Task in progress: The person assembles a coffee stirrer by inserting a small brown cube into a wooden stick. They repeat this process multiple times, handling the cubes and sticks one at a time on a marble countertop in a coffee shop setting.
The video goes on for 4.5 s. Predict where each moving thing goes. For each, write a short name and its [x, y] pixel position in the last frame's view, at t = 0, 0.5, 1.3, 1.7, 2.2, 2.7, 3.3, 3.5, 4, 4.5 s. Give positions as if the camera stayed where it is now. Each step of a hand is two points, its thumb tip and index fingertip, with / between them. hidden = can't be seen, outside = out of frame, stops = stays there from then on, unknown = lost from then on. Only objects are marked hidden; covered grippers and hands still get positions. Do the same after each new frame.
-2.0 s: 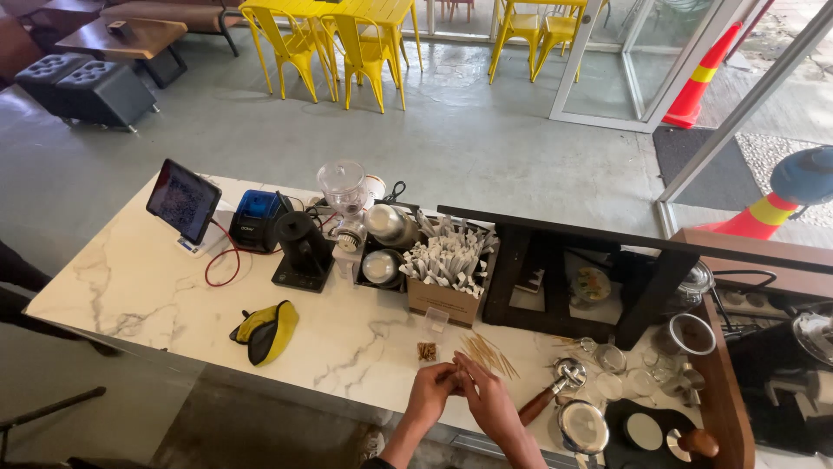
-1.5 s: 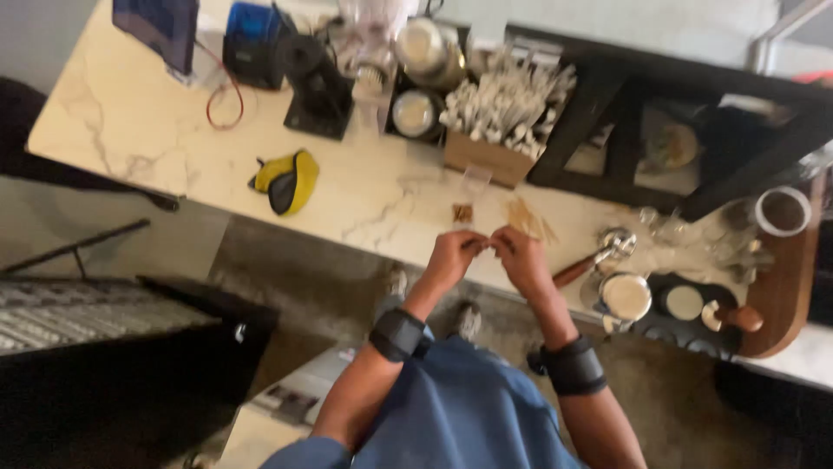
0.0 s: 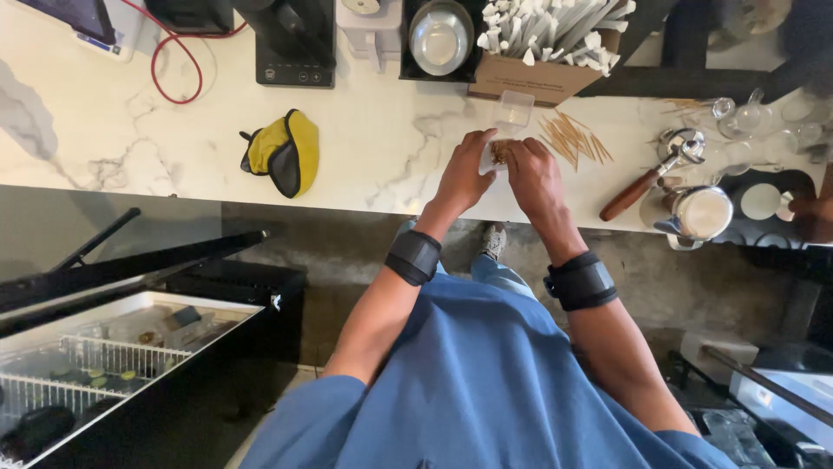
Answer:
small clear square toothpick holder: [497, 154] [489, 152] [492, 161] [490, 163] [484, 163] stops
left hand: [493, 174]/[494, 130] [495, 166]/[493, 138] [480, 179]/[493, 142] [480, 181]/[490, 150] [476, 181]/[485, 143] [471, 178]/[480, 142] [543, 177]/[549, 171] [549, 181]/[558, 168] [550, 177]/[553, 170] [569, 163]/[570, 153]
right hand: [509, 154]/[505, 148] [507, 165]/[501, 141] [486, 170]/[488, 162] [482, 172]/[486, 164] [478, 167]/[480, 156] [511, 170]/[507, 160] [584, 164]/[610, 145] [574, 163]/[594, 149] [582, 164]/[588, 158] [581, 166]/[578, 160]

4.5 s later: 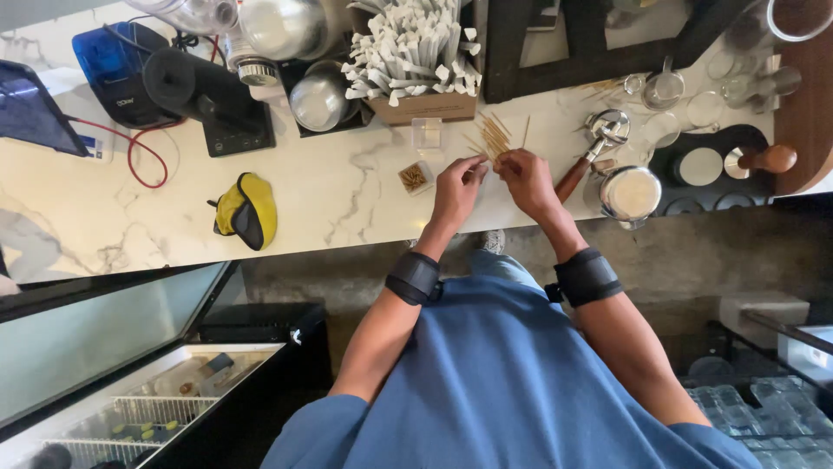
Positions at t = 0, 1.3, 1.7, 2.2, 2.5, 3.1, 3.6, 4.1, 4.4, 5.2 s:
left hand: [485, 168]/[485, 158] [392, 184]/[394, 176] [380, 178]/[386, 168] [387, 184]/[390, 171] [390, 185]/[393, 172] [401, 187]/[400, 180] [408, 198]/[402, 166] [404, 194]/[395, 166] [403, 193]/[396, 164] [469, 162]/[464, 145]
right hand: [501, 168]/[499, 162] [420, 170]/[420, 166] [409, 171]/[408, 165] [414, 185]/[411, 176] [417, 180]/[416, 168] [417, 177]/[417, 172] [416, 198]/[404, 175] [413, 200]/[410, 162] [421, 194]/[415, 159] [489, 155]/[496, 134]

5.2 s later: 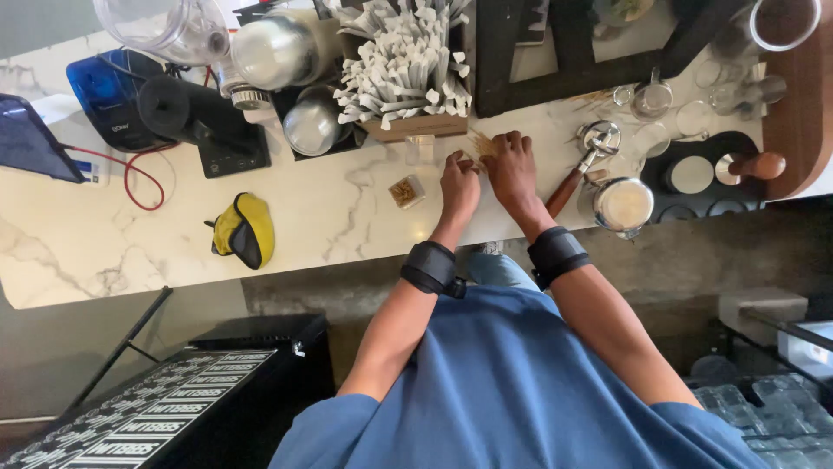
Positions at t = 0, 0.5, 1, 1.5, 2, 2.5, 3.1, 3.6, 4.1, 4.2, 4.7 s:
pile of loose wooden toothpicks: [483, 145] [478, 148] [483, 163] stops
small bunch of wooden toothpicks: hidden hidden hidden [411, 181] [383, 181] [378, 179] [390, 190] [392, 187] [397, 186] stops
left hand: [469, 168]/[463, 150] [466, 166]/[468, 150] [464, 179]/[473, 175] [407, 179]/[411, 177] [383, 181]/[390, 176] [379, 181]/[386, 175] [393, 190]/[401, 188] [390, 182]/[397, 179] [382, 177]/[389, 176] [382, 176]/[391, 175] [377, 184]/[382, 180]
right hand: [489, 161]/[495, 140] [490, 153]/[495, 151] [502, 165]/[496, 164] [418, 188]/[416, 188] [387, 190]/[387, 183] [377, 192]/[376, 189] [388, 191]/[376, 179] [390, 192]/[380, 167] [398, 193]/[402, 186] [397, 187]/[401, 186] [405, 193]/[407, 189]

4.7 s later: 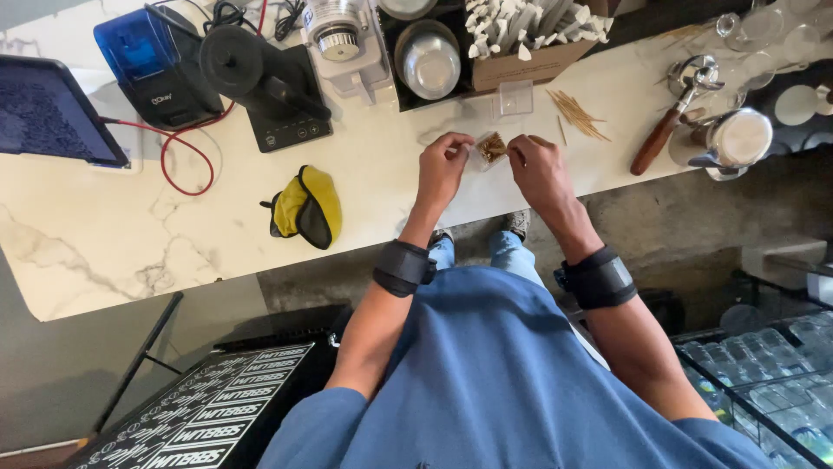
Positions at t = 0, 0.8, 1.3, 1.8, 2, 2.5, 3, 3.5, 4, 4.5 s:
small clear square toothpick holder: [489, 149] [492, 151] [492, 152] [505, 154] [508, 155] [514, 144] [514, 144] [514, 144] [514, 144] hidden
left hand: [466, 145]/[471, 140] [497, 172]/[491, 139] [489, 172]/[488, 137] [501, 172]/[498, 138] [505, 172]/[502, 138] [548, 168]/[555, 146] [552, 142]/[551, 120] [557, 144]/[559, 136] [558, 147]/[554, 140] [527, 142]/[534, 138]
right hand: [509, 150]/[509, 146] [503, 151]/[509, 147] [526, 158]/[523, 147] [529, 161]/[528, 129] [524, 166]/[522, 134] [576, 132]/[593, 104] [571, 130]/[577, 121] [591, 119]/[589, 118] [568, 122]/[560, 117] [570, 114]/[560, 112]

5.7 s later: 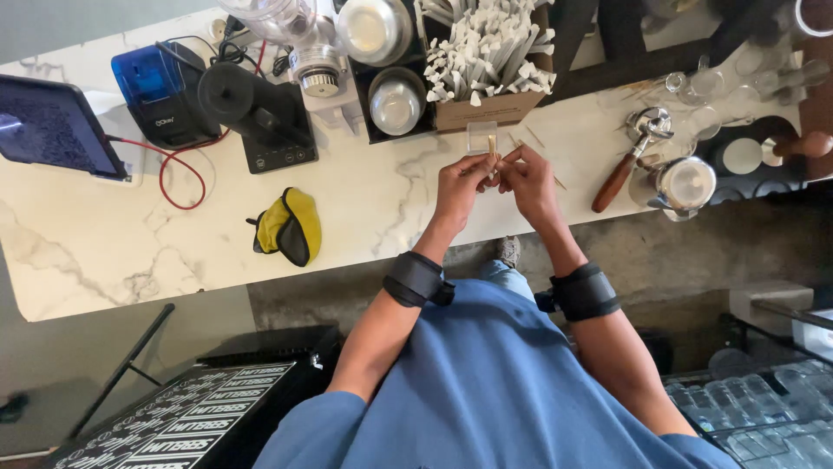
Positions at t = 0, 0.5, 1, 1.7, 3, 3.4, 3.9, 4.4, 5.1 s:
left hand: [492, 159]/[499, 160] [499, 160]/[511, 162] [508, 154]/[515, 151] [499, 159]/[498, 153] [473, 184]/[468, 156] [486, 189]/[481, 160] [481, 205]/[476, 160] [475, 203]/[477, 155] [486, 198]/[475, 159]
right hand: [500, 162]/[502, 168] [511, 161]/[505, 173] [527, 155]/[517, 166] [514, 161]/[499, 169] [496, 172]/[497, 154] [494, 182]/[502, 176] [500, 180]/[495, 156] [490, 192]/[495, 159] [498, 184]/[497, 158]

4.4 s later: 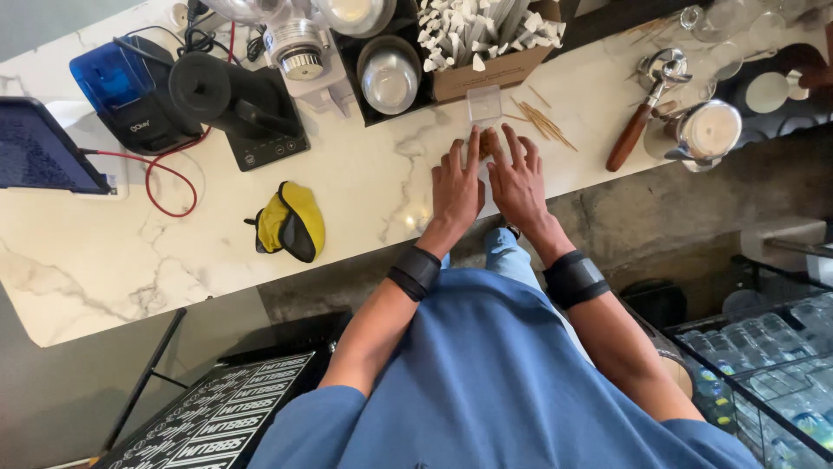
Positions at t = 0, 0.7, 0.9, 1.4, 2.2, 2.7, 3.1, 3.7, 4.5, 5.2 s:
pile of loose wooden toothpicks: [543, 122] [543, 122] [543, 122] [543, 122] [542, 98] [526, 105] [539, 126] [543, 119] [525, 113] [549, 125]
left hand: [475, 181]/[473, 130] [487, 174]/[471, 134] [484, 175]/[475, 140] [483, 180]/[469, 141] [533, 158]/[520, 115] [530, 159]/[526, 126] [529, 164]/[529, 140] [526, 151]/[517, 133] [529, 150]/[529, 133] [541, 118]/[538, 106]
right hand: [490, 168]/[493, 133] [498, 160]/[495, 131] [503, 161]/[498, 130] [514, 163]/[514, 137] [534, 117]/[537, 92] [526, 116]/[528, 105] [539, 93]/[537, 91] [558, 127]/[557, 110] [539, 117]/[539, 116] [554, 114]/[547, 111]

